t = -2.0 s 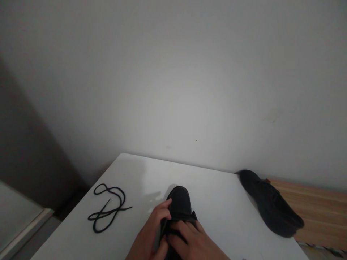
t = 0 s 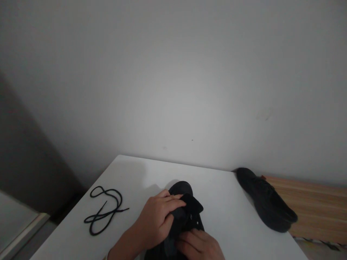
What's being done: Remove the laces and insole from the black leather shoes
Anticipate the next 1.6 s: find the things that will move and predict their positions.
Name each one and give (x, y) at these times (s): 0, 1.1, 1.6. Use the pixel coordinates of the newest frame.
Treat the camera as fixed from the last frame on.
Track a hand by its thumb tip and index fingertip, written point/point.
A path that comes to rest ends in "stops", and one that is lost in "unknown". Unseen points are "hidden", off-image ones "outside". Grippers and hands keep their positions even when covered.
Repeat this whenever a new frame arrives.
dark grey insole: (169, 247) (160, 249) (159, 248)
right hand: (177, 251)/(172, 245) (164, 233)/(158, 228) (161, 237)/(158, 234)

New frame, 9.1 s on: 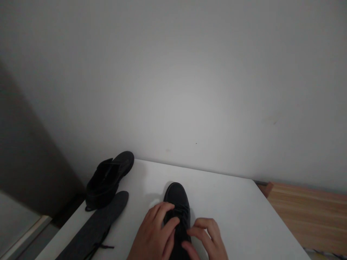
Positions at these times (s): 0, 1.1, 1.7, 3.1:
left hand: (166, 230)/(179, 222) (172, 225)/(178, 228) (173, 228)/(176, 231) (168, 221)/(169, 229)
right hand: (183, 242)/(186, 232) (192, 227)/(189, 229) (184, 236)/(180, 227) (195, 220)/(191, 227)

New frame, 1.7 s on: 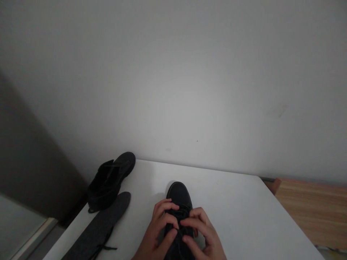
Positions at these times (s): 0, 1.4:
left hand: (174, 229)/(177, 232) (169, 222)/(170, 230)
right hand: (185, 237)/(181, 228) (197, 221)/(192, 227)

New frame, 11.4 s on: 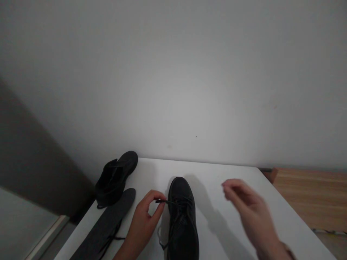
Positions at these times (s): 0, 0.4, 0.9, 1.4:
left hand: (164, 202)/(166, 202) (170, 212)/(169, 210) (168, 211)/(170, 213) (163, 213)/(168, 218)
right hand: (214, 193)/(212, 196) (191, 210)/(189, 208) (193, 203)/(192, 211) (211, 198)/(207, 202)

